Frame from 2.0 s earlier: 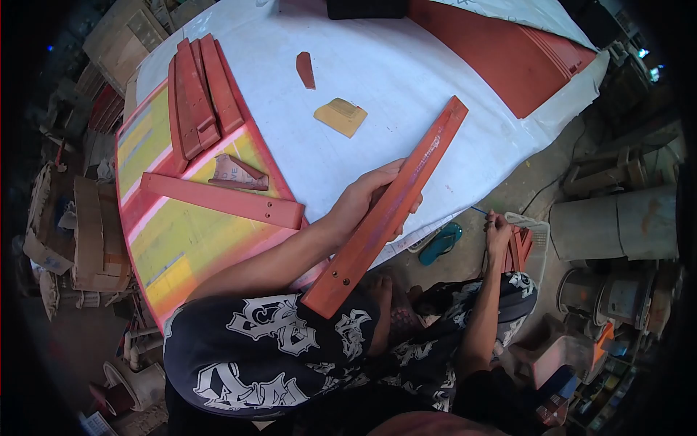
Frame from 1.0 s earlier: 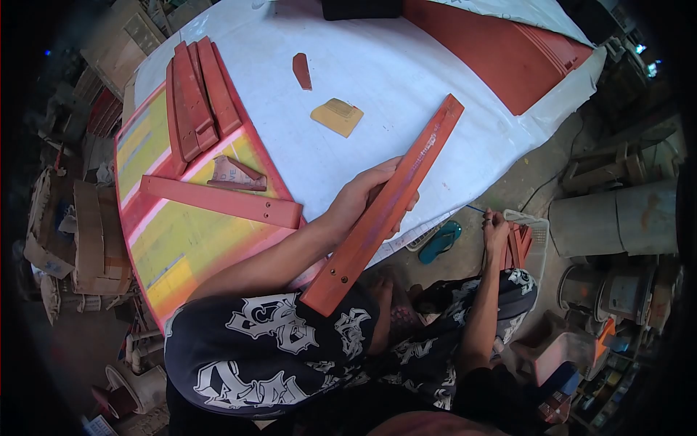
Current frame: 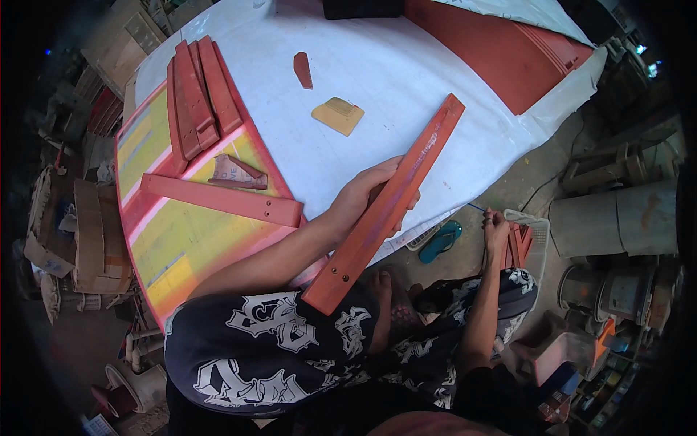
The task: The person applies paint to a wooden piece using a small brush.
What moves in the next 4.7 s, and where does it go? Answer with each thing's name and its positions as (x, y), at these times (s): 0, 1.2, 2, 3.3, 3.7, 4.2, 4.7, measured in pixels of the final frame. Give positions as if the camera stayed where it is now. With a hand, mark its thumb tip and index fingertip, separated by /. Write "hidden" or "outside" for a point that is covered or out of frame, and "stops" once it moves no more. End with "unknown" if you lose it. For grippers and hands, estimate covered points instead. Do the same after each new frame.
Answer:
small blue paintbrush: (478, 208) (469, 211) (523, 227) (408, 239) (409, 236) (385, 261) (377, 268)
right hand: (490, 208)/(486, 214) (482, 212)/(484, 215) (540, 271)/(534, 265) (453, 263)/(448, 257) (452, 264)/(446, 259) (437, 281)/(433, 276) (430, 283)/(426, 277)

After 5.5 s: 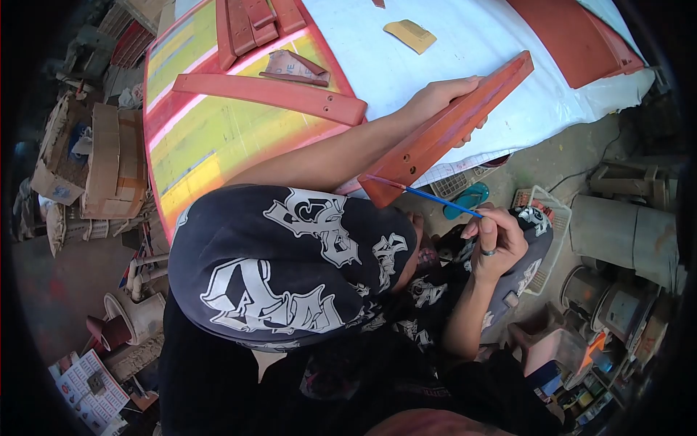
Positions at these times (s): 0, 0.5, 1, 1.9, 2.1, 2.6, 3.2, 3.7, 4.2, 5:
long red wooden slat: (446, 128) (447, 128) (447, 128) (447, 128) (446, 127) (449, 125) (452, 123) (457, 120) (460, 118) (456, 115)
small blue paintbrush: (425, 195) (423, 199) (420, 205) (440, 180) (449, 176) (477, 149) (499, 135) (515, 123) (583, 151) (563, 105)
left hand: (472, 76)/(490, 104) (472, 76)/(490, 105) (474, 78)/(489, 105) (472, 77)/(490, 102) (472, 79)/(492, 100) (474, 76)/(496, 91) (473, 79)/(491, 86) (475, 78)/(492, 89) (473, 78)/(491, 91) (468, 77)/(485, 98)
right hand: (485, 218)/(482, 210) (483, 222)/(483, 214) (482, 235)/(486, 225) (491, 214)/(489, 206) (494, 209)/(492, 201) (513, 198)/(512, 189) (523, 186)/(524, 177) (538, 175)/(537, 167) (582, 188)/(577, 177) (580, 143)/(578, 138)

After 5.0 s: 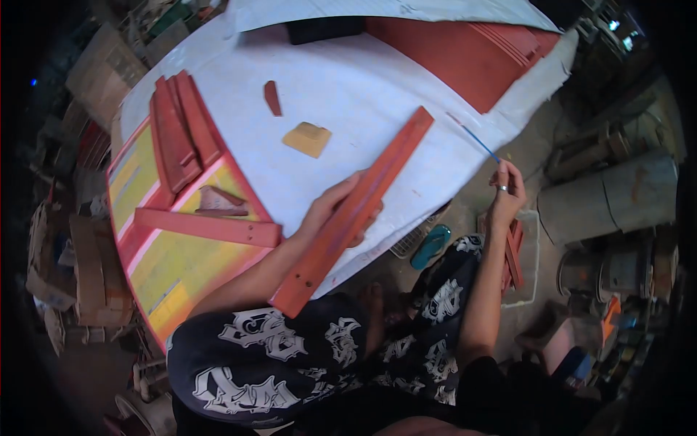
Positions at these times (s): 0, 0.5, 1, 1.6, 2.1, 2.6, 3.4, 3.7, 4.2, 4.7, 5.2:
small blue paintbrush: (475, 137) (458, 138) (455, 139) (452, 138) (452, 138) (452, 139) (455, 139) (454, 132) (449, 132) stops
right hand: (502, 166)/(500, 162) (488, 164)/(488, 157) (485, 166)/(486, 158) (482, 166)/(482, 159) (481, 166)/(482, 158) (482, 166)/(483, 159) (484, 164)/(485, 157) (483, 159)/(483, 153) (479, 160)/(479, 154) stops

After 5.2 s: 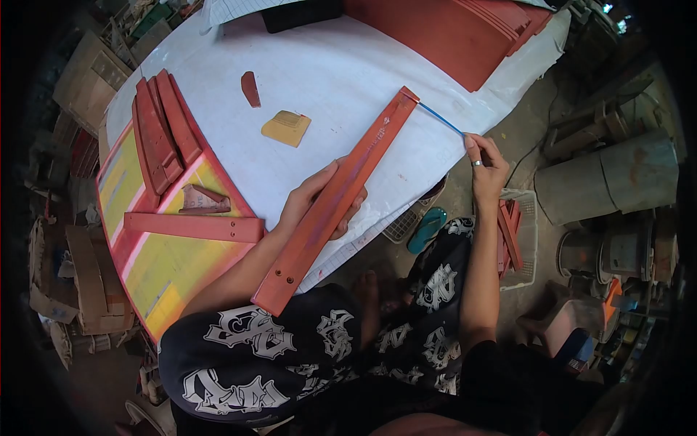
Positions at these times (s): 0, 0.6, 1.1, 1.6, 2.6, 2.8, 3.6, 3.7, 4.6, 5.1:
long red wooden slat: (339, 198) (339, 198) (339, 198) (338, 198) (321, 195) (322, 198) (332, 201) (333, 201) (325, 200) (325, 203)
small blue paintbrush: (436, 116) (437, 116) (438, 117) (445, 119) (414, 241) (338, 279) (347, 284) (347, 284) (362, 314) (360, 311)
left hand: (332, 160)/(363, 165) (332, 159)/(364, 167) (333, 159)/(364, 168) (332, 159)/(365, 168) (318, 158)/(360, 155) (322, 163)/(361, 161) (330, 159)/(363, 167) (327, 156)/(360, 164) (283, 153)/(303, 119) (283, 153)/(300, 118)
right hand: (467, 142)/(468, 137) (470, 142)/(469, 137) (472, 142)/(471, 137) (477, 143)/(477, 138) (410, 274)/(413, 266) (376, 304)/(380, 299) (395, 319)/(397, 315) (396, 322)/(398, 318) (374, 360)/(377, 355) (366, 359)/(370, 355)

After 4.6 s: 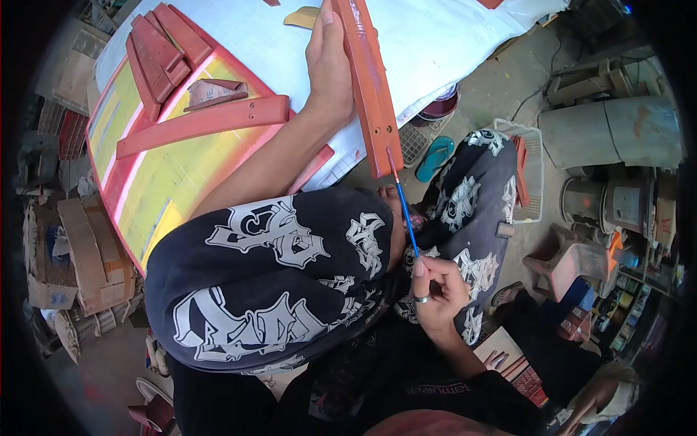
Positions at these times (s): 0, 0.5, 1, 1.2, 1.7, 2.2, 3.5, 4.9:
long red wooden slat: (367, 65) (366, 68) (367, 70) (367, 69) (365, 69) (367, 70) (366, 73) (391, 45)
small blue paintbrush: (404, 205) (401, 202) (399, 199) (400, 201) (403, 200) (396, 148) (390, 147) (455, 134)
left hand: (329, 9)/outside (328, 8)/outside (327, 9)/outside (328, 10)/outside (324, 10)/outside (326, 9)/outside (328, 8)/outside (369, 17)/(401, 11)
right hand: (421, 262)/(423, 256) (411, 263)/(415, 257) (409, 262)/(414, 259) (410, 262)/(415, 258) (416, 258)/(420, 255) (413, 216)/(417, 211) (404, 216)/(407, 210) (443, 164)/(442, 157)

